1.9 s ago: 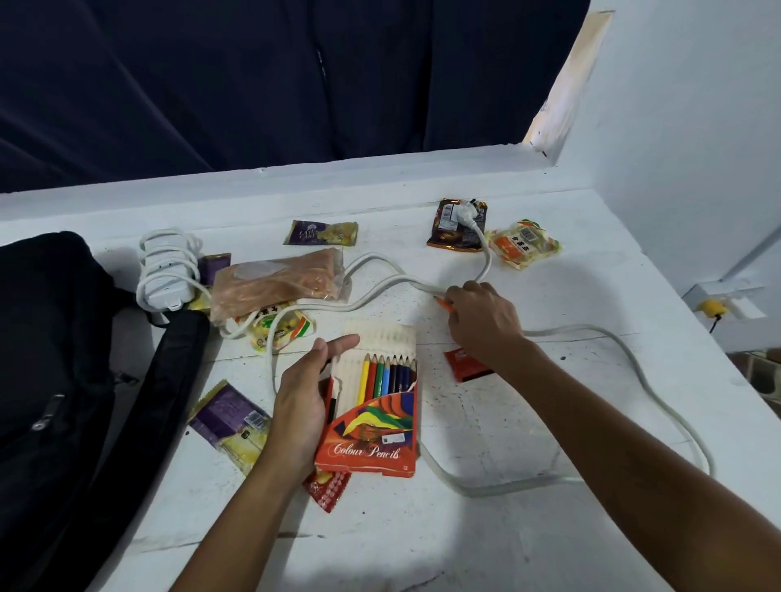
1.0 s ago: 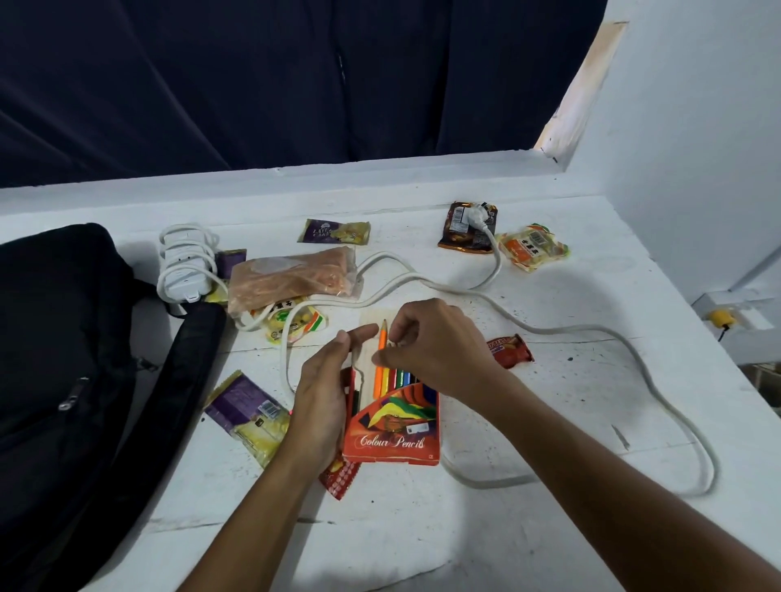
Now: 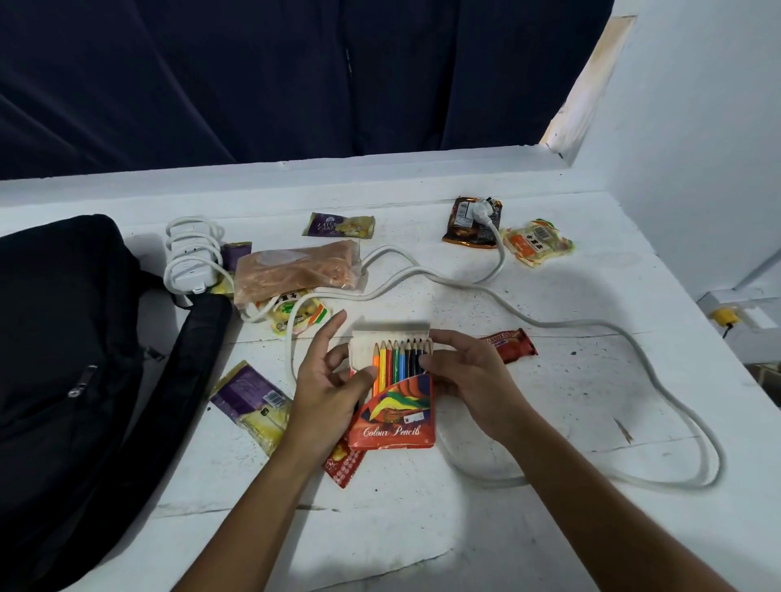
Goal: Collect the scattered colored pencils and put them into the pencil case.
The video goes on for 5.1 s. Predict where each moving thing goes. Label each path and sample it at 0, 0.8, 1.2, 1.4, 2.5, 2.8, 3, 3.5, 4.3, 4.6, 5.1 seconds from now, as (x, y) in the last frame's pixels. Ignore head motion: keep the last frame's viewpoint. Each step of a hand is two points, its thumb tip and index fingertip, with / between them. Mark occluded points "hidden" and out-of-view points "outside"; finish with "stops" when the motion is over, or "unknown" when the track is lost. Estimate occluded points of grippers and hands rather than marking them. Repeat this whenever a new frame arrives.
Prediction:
red colour pencil box: (392, 391) (391, 406) (393, 408) (393, 409) (397, 408) (400, 407) (401, 408) (403, 409) (408, 406) (365, 383) (186, 325)
orange pencil: (376, 369) (374, 382) (376, 370) (376, 370) (378, 373) (378, 374) (379, 374) (379, 374) (384, 367) (345, 361) (161, 314)
left hand: (374, 368)/(354, 314) (371, 374)/(370, 354) (381, 371)/(374, 357) (384, 376)/(378, 356) (397, 374)/(380, 358) (401, 374)/(383, 358) (406, 374)/(384, 359) (412, 373)/(383, 360) (414, 351)/(391, 355) (327, 316)/(338, 345) (132, 271)/(154, 292)
right hand: (420, 356)/(413, 340) (428, 354)/(418, 367) (436, 354)/(421, 373) (437, 357)/(421, 373) (437, 358)/(419, 369) (441, 358)/(418, 367) (439, 358)/(421, 370) (443, 359)/(424, 367) (440, 355)/(425, 367) (405, 331)/(393, 350) (307, 299)/(294, 245)

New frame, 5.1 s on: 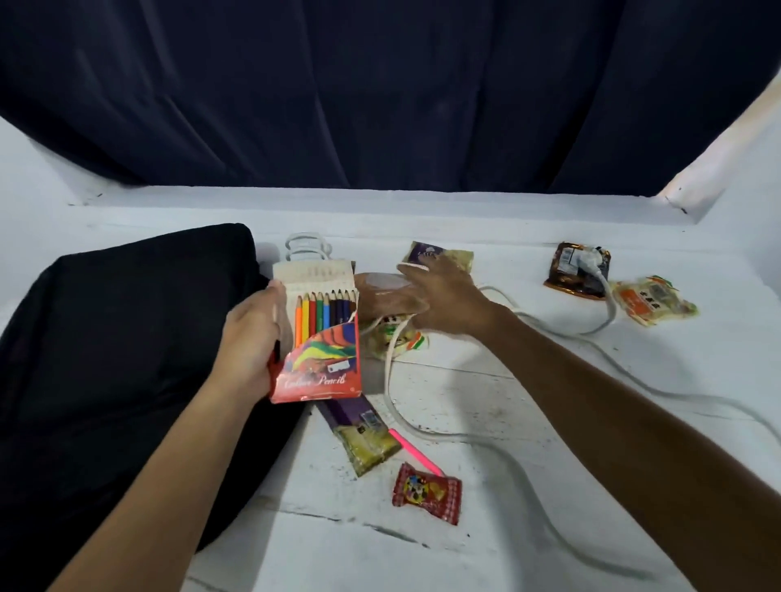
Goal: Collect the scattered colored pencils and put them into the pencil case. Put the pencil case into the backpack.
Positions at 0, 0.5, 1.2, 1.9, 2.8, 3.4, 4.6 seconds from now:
red colour pencil box: (316, 336) (307, 351) (338, 403) (355, 427) (369, 474) (271, 514) (124, 384)
orange pencil: (299, 322) (291, 336) (326, 382) (351, 390) (367, 437) hidden hidden
pink pencil: (416, 453) (406, 453) (370, 350) (330, 384) (346, 449) (234, 518) hidden
black backpack: (132, 391) (132, 391) (132, 391) (132, 391) (132, 391) (132, 391) (158, 396)
left hand: (283, 281)/(297, 302) (276, 295)/(298, 306) (320, 336)/(329, 364) (345, 341)/(360, 356) (378, 383)/(382, 416) (243, 514)/(256, 461) (70, 425)/(60, 447)
right hand: (409, 325)/(403, 272) (400, 439)/(419, 429) (391, 356)/(391, 355) (362, 390)/(340, 377) (411, 406)/(399, 420) (292, 529)/(293, 472) (122, 413)/(147, 365)

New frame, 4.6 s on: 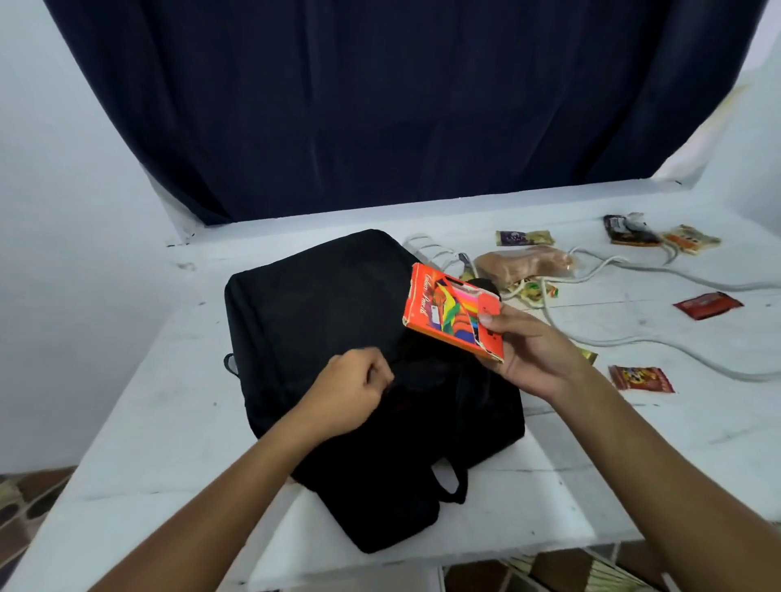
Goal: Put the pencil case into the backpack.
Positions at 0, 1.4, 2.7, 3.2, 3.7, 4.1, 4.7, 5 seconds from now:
red colour pencil box: (454, 312) (397, 325) (324, 272) (312, 278) (342, 246) (317, 250) (282, 279) (298, 279)
black backpack: (366, 372) (384, 384) (363, 340) (360, 335) (351, 314) (349, 304) stops
left hand: (381, 371)/(389, 384) (346, 238)/(315, 255) (344, 181)/(312, 202) (342, 183)/(307, 203) (347, 142)/(303, 160) (347, 136)/(304, 158) (340, 146)/(295, 165) (340, 153)/(296, 172)
right hand: (478, 323)/(457, 300) (412, 324)/(392, 311) (313, 275)/(323, 275) (307, 282)/(331, 269) (340, 227)/(347, 249) (341, 266)/(324, 245) (319, 279)/(290, 265) (316, 274)/(293, 266)

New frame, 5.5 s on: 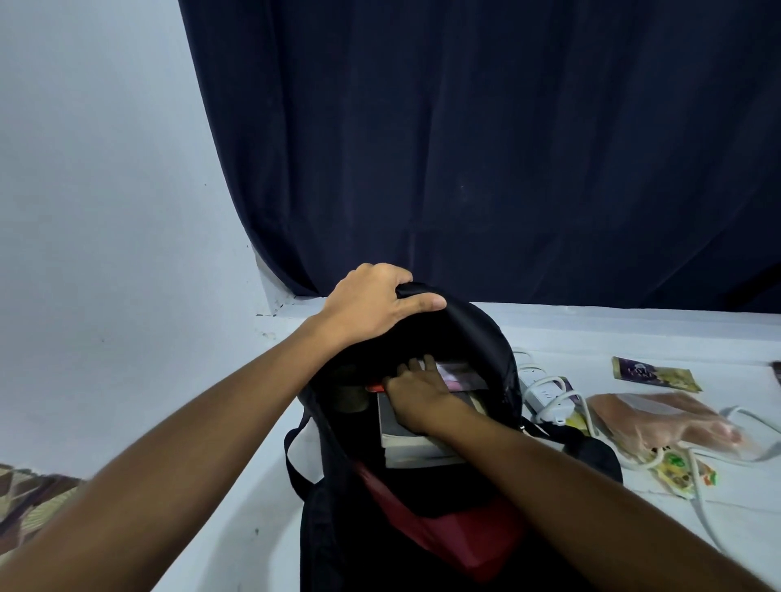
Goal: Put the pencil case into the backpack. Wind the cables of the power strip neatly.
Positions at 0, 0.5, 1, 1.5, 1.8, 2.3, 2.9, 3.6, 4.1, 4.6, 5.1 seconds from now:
black backpack: (421, 461) (440, 526) (440, 536) (444, 529) (476, 545) (780, 468) stops
white power strip with cable: (543, 393) (543, 393) (543, 393) (523, 378) (555, 374) outside outside outside outside outside outside
left hand: (446, 299)/(393, 305) (442, 367)/(406, 376) (428, 535)/(402, 466) (436, 534)/(405, 462) (476, 460)/(451, 442) (778, 408)/(748, 349) outside outside outside outside outside
right hand: (403, 394)/(391, 380) (462, 401)/(459, 343) (488, 506)/(450, 437) (524, 403)/(537, 378) (566, 379)/(572, 374) outside outside outside outside outside outside

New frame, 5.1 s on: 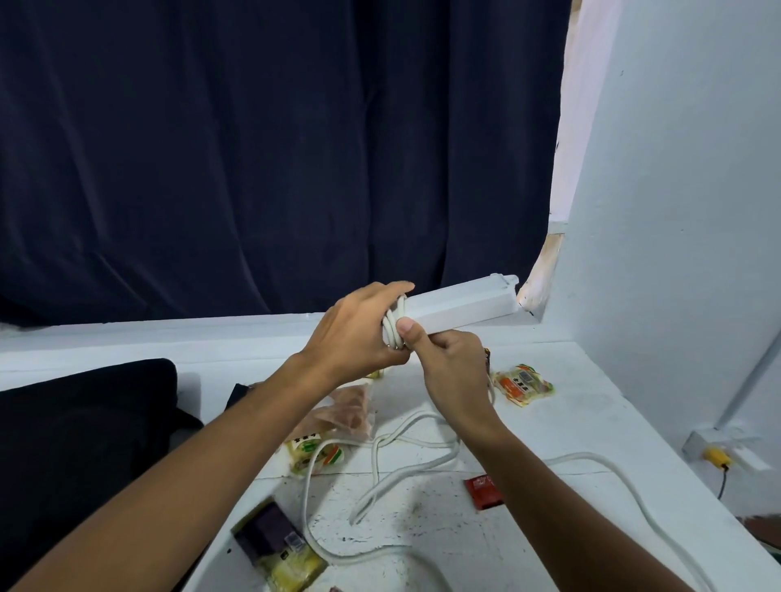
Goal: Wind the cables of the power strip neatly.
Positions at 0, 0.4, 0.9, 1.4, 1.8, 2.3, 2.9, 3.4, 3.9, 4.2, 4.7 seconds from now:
white power strip with cable: (445, 309) (449, 308) (448, 308) (422, 349) (412, 340) (427, 313) (442, 305) (419, 298) (358, 309) (392, 356) (395, 303)
left hand: (411, 345)/(412, 278) (410, 338)/(400, 276) (415, 335)/(416, 278) (379, 369)/(375, 350) (366, 353)/(374, 339) (403, 320)/(388, 295) (409, 338)/(420, 270) (390, 334)/(393, 289) (321, 333)/(341, 292) (353, 386)/(372, 346) (379, 357)/(386, 287)
right hand: (403, 320)/(417, 366) (428, 306)/(442, 363) (416, 300)/(436, 359) (422, 331)/(432, 324) (433, 313)/(432, 315) (411, 313)/(407, 310) (427, 291)/(423, 314) (397, 351)/(387, 348) (399, 378)/(382, 366) (443, 297)/(438, 293) (381, 318)/(398, 370)

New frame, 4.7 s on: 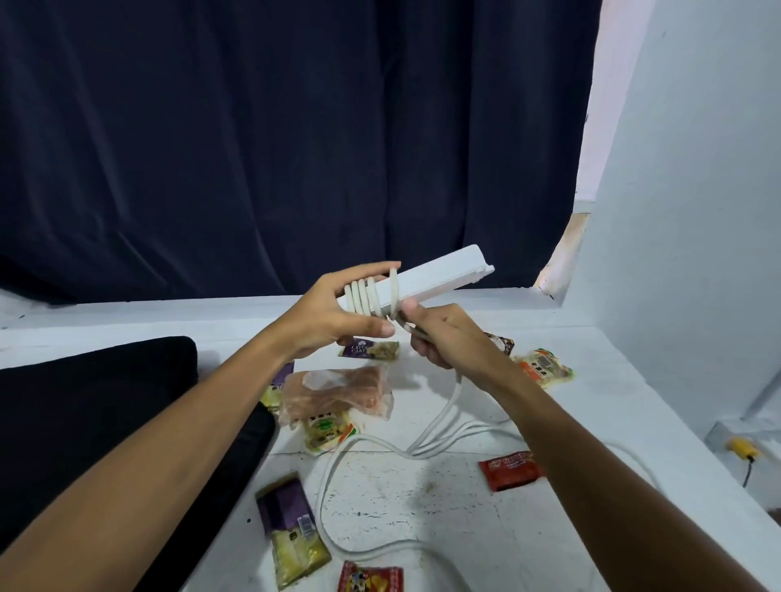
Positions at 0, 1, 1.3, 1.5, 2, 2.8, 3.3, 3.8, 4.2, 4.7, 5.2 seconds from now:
white power strip with cable: (412, 282) (381, 225) (388, 319) (417, 339) (421, 274) (431, 289) (388, 250) (399, 339) (413, 292) (417, 293) (429, 293)
left hand: (396, 336)/(403, 266) (366, 264)/(352, 220) (347, 340)/(369, 301) (375, 367)/(392, 322) (401, 328)/(411, 248) (406, 326)/(405, 304) (378, 290)/(369, 255) (363, 363)/(386, 326) (374, 332)/(395, 297) (397, 333)/(400, 273) (409, 342)/(410, 267)
right hand: (398, 297)/(415, 351) (401, 384)/(387, 379) (453, 280)/(441, 277) (461, 287)/(462, 290) (407, 295)/(401, 316) (408, 302)/(420, 349) (418, 385)/(411, 367) (441, 295)/(445, 301) (423, 323)/(419, 312) (397, 308)/(385, 314) (412, 298)/(394, 318)

